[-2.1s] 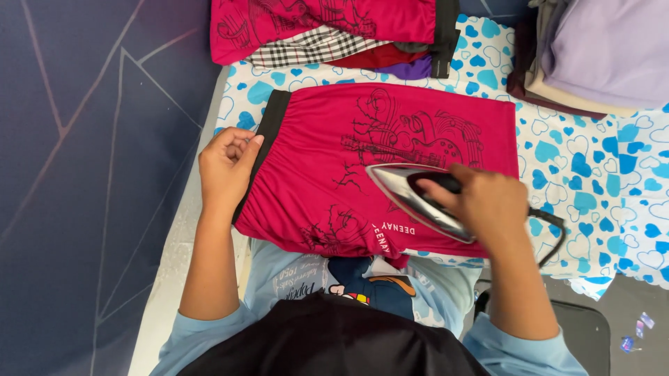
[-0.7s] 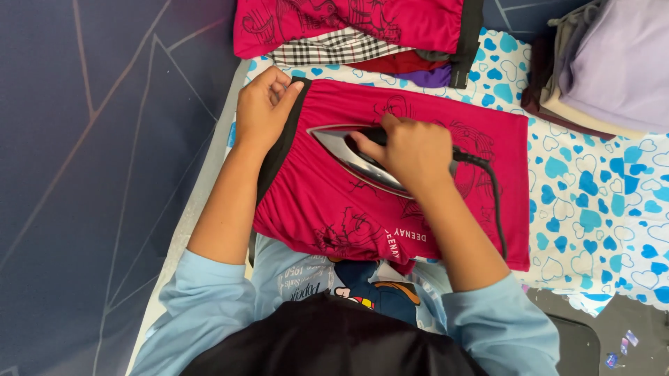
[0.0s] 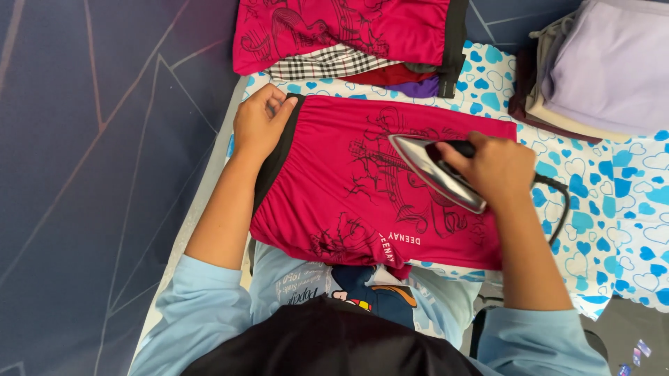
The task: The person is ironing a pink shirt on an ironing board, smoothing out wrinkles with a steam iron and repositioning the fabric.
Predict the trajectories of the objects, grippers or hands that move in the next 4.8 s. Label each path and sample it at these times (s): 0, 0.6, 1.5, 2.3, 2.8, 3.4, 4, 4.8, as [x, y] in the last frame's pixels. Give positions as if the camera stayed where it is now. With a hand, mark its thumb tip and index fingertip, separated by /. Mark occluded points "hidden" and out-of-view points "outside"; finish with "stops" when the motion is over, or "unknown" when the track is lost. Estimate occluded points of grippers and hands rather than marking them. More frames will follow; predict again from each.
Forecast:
silver and black iron: [447, 172] [453, 155] [391, 134] [492, 147] [400, 127] [409, 136] [505, 175] [390, 164]
right hand: [442, 150]/[473, 149] [447, 132]/[472, 127] [378, 111]/[404, 108] [490, 119]/[516, 115] [388, 106]/[414, 102] [395, 115]/[422, 110] [505, 146]/[534, 163] [380, 144]/[408, 139]

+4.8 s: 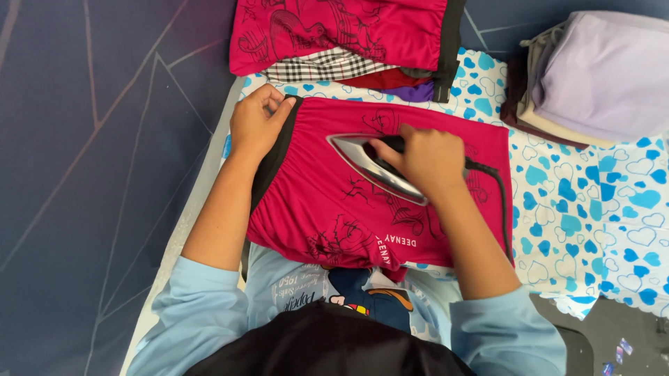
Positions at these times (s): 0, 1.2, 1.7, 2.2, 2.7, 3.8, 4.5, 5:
silver and black iron: [387, 166] [494, 240] [464, 246] [379, 204] [395, 202] [416, 188] [394, 171] [478, 175]
left hand: [290, 103]/[283, 108] [295, 106]/[285, 115] [283, 158]/[275, 153] [275, 152]/[270, 151] [275, 154]/[269, 153] [271, 152]/[268, 152] [275, 155]/[272, 155] [277, 154]/[271, 155]
right hand: [377, 146]/[404, 142] [492, 241]/[496, 223] [459, 247]/[481, 237] [363, 193]/[392, 191] [380, 192]/[405, 188] [406, 175]/[427, 166] [381, 152]/[404, 147] [475, 144]/[505, 166]

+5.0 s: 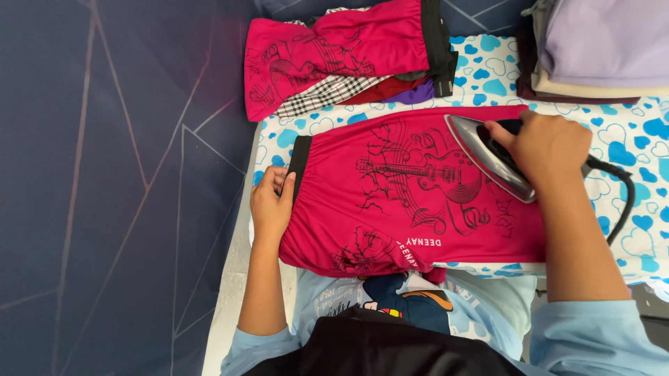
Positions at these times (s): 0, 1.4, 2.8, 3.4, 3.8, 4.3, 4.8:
silver and black iron: [499, 155] [420, 153] [436, 226] [355, 196] [437, 213] [516, 203] [417, 181]
right hand: [486, 124]/[528, 138] [403, 136]/[431, 128] [424, 221]/[456, 205] [338, 190]/[365, 179] [422, 204]/[455, 194] [511, 177]/[547, 190] [406, 166]/[438, 161]

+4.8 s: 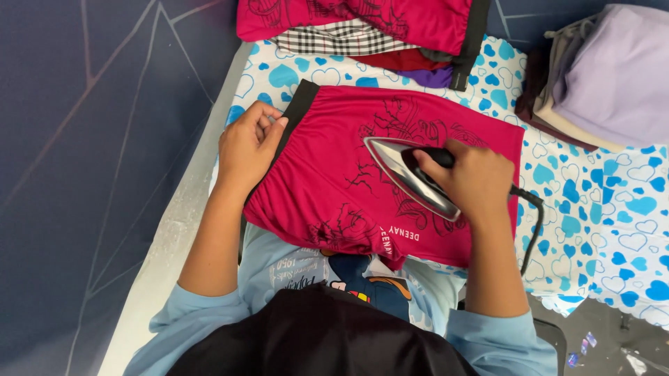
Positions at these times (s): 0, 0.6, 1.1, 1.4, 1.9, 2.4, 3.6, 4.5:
silver and black iron: [422, 174] [382, 157] [481, 169] [471, 154] [380, 116] [433, 125] [427, 129] [422, 116]
left hand: [281, 122]/[278, 121] [298, 117]/[287, 111] [315, 63]/[303, 60] [312, 66]/[301, 64] [309, 69]/[297, 67] [307, 72]/[297, 68] [312, 77]/[300, 73] [311, 77]/[296, 82]
right hand: [418, 157]/[447, 160] [374, 139]/[401, 130] [483, 150]/[509, 151] [470, 130]/[497, 131] [369, 93]/[397, 87] [425, 100]/[454, 99] [420, 103]/[445, 105] [419, 99]/[445, 99]

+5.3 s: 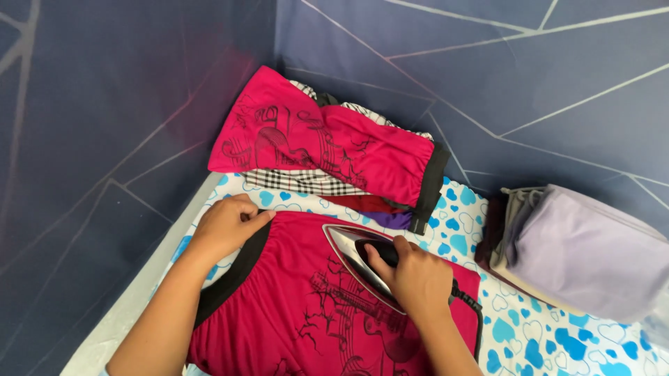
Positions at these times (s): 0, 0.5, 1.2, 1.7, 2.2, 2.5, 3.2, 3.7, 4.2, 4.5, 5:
silver and black iron: [374, 265] [374, 265] [345, 259] [445, 316] [363, 308] [321, 273] [428, 356] outside outside outside [312, 320]
left hand: [273, 212]/[242, 231] [270, 214]/[243, 227] [271, 214]/[255, 223] [255, 262]/[240, 247] [242, 257]/[239, 259] [243, 258]/[237, 260] [242, 259]/[236, 260] [246, 262]/[241, 261] [238, 278]/[225, 270] [234, 266]/[229, 269] [237, 267]/[230, 272]
right hand: [368, 249]/[400, 251] [367, 252]/[401, 256] [340, 242]/[373, 247] [442, 296]/[472, 299] [355, 300]/[387, 297] [310, 264]/[344, 258] [430, 354]/[458, 353] [338, 375]/outside outside outside [273, 307]/[319, 308]

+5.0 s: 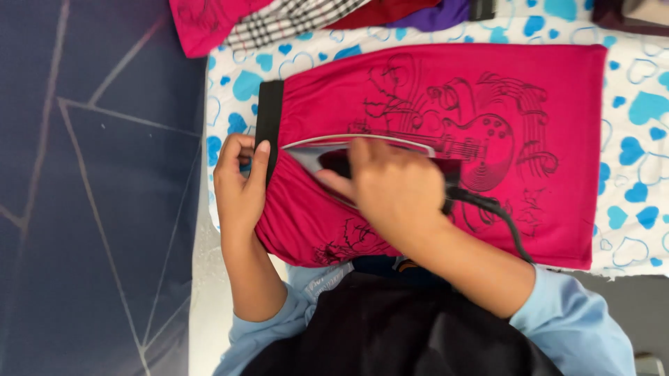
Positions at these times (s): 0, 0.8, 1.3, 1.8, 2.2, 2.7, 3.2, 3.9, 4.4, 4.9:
silver and black iron: [364, 172] [537, 177] [477, 160] [365, 132] [447, 114] [540, 104] [437, 90] [431, 95] [542, 103] [406, 110]
right hand: [316, 173]/[367, 156] [535, 154]/[593, 170] [467, 152]/[513, 135] [335, 130]/[369, 111] [423, 103]/[464, 84] [530, 78]/[591, 70] [421, 75]/[465, 59] [411, 81]/[452, 60] [536, 77]/[590, 71] [393, 97]/[429, 73]

